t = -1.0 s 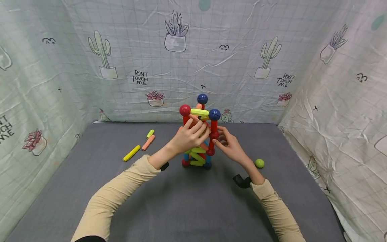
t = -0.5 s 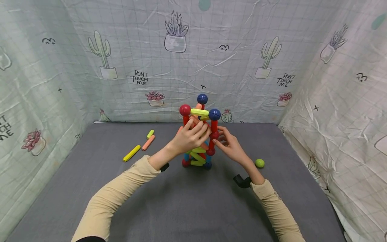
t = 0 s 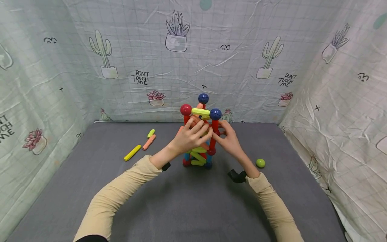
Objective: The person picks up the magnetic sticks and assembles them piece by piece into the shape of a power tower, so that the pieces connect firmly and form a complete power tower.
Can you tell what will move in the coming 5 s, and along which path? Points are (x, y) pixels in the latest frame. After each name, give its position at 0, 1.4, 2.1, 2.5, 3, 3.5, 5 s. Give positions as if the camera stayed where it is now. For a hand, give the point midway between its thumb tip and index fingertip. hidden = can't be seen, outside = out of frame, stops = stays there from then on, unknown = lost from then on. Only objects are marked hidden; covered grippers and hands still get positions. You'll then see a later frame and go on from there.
left hand: (209, 130) (187, 109) (190, 110) (190, 111) (184, 115) (186, 125) (189, 120)
right hand: (210, 129) (205, 129) (207, 127) (207, 126) (211, 128) (208, 129) (200, 142)

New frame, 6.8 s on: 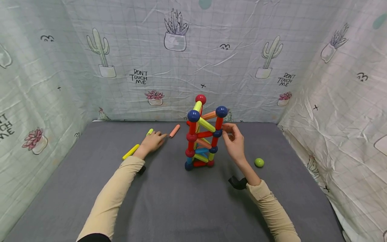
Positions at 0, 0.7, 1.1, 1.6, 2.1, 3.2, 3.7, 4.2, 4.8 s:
short lime-green magnetic stick: (150, 132) (150, 132) (151, 132) (153, 136) (152, 137) (208, 116) (212, 118) (208, 117) (206, 112)
left hand: (164, 138) (148, 132) (150, 133) (150, 139) (152, 136) (211, 115) (215, 117) (206, 113) (190, 132)
right hand: (222, 128) (222, 129) (221, 129) (221, 130) (221, 130) (226, 121) (225, 117) (222, 119) (214, 132)

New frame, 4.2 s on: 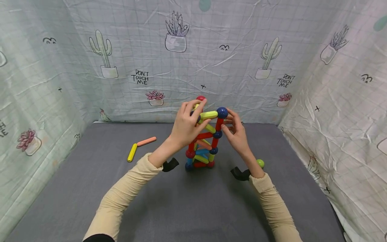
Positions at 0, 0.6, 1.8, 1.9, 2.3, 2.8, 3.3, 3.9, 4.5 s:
magnetic stick and ball tower: (204, 136) (203, 134) (217, 138) stops
short red magnetic stick: (190, 125) (190, 125) (190, 125) (190, 125) (191, 126) hidden hidden (190, 120) (222, 106)
left hand: (207, 112) (190, 131) (191, 127) (191, 129) (193, 133) (190, 130) (186, 132) (190, 122) (223, 107)
right hand: (222, 118) (214, 131) (235, 133) (236, 133) (239, 135) (239, 134) (237, 131) (235, 126) (235, 123)

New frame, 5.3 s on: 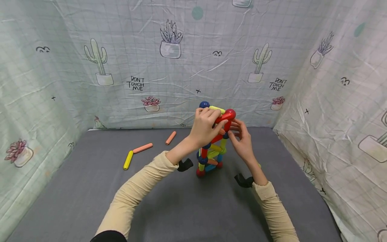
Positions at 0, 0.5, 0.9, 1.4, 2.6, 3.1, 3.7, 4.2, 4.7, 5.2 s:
magnetic stick and ball tower: (212, 141) (212, 141) (212, 141) (211, 138) (199, 139) stops
short lime-green magnetic stick: hidden hidden hidden (204, 111) (196, 110) stops
short red magnetic stick: (223, 118) (222, 118) (222, 117) (218, 115) (204, 118) stops
long orange magnetic stick: (171, 138) (171, 138) (171, 138) (171, 138) (170, 136) (167, 141) (177, 106) (204, 84) stops
left hand: (224, 120) (225, 118) (223, 116) (204, 132) (170, 140) (167, 143) (174, 109) (203, 88) (194, 96) (160, 135)
right hand: (229, 126) (229, 124) (230, 121) (222, 129) (215, 136) stops

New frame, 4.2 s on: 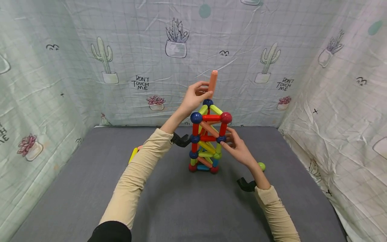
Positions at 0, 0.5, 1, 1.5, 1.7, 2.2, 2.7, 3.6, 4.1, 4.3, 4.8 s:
long orange magnetic stick: (141, 147) (141, 147) (147, 146) (150, 145) (150, 145) (159, 131) (189, 99) (196, 98) stops
left hand: (211, 88) (201, 96) (166, 135) (150, 146) (149, 146) (159, 131) (188, 97) (164, 130) (136, 146) (134, 150) (136, 155)

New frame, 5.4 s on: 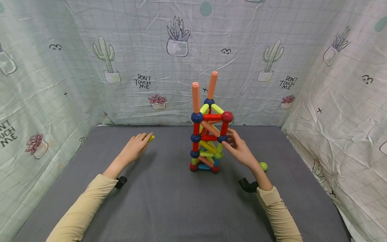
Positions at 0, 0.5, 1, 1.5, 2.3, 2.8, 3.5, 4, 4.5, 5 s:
long yellow magnetic stick: (149, 140) (167, 97) (213, 64) (231, 96) stops
green magnetic ball: (263, 167) (263, 167) (263, 167) (263, 167) (263, 167) (263, 167) (262, 166) (258, 131) (250, 69) (207, 72)
left hand: (149, 139) (166, 90) (213, 55) (233, 88) (194, 81) (198, 98) (201, 98) stops
right hand: (222, 136) (222, 136) (223, 135) (223, 135) (243, 150) (253, 165) (260, 168) (258, 133) (252, 71) (209, 74)

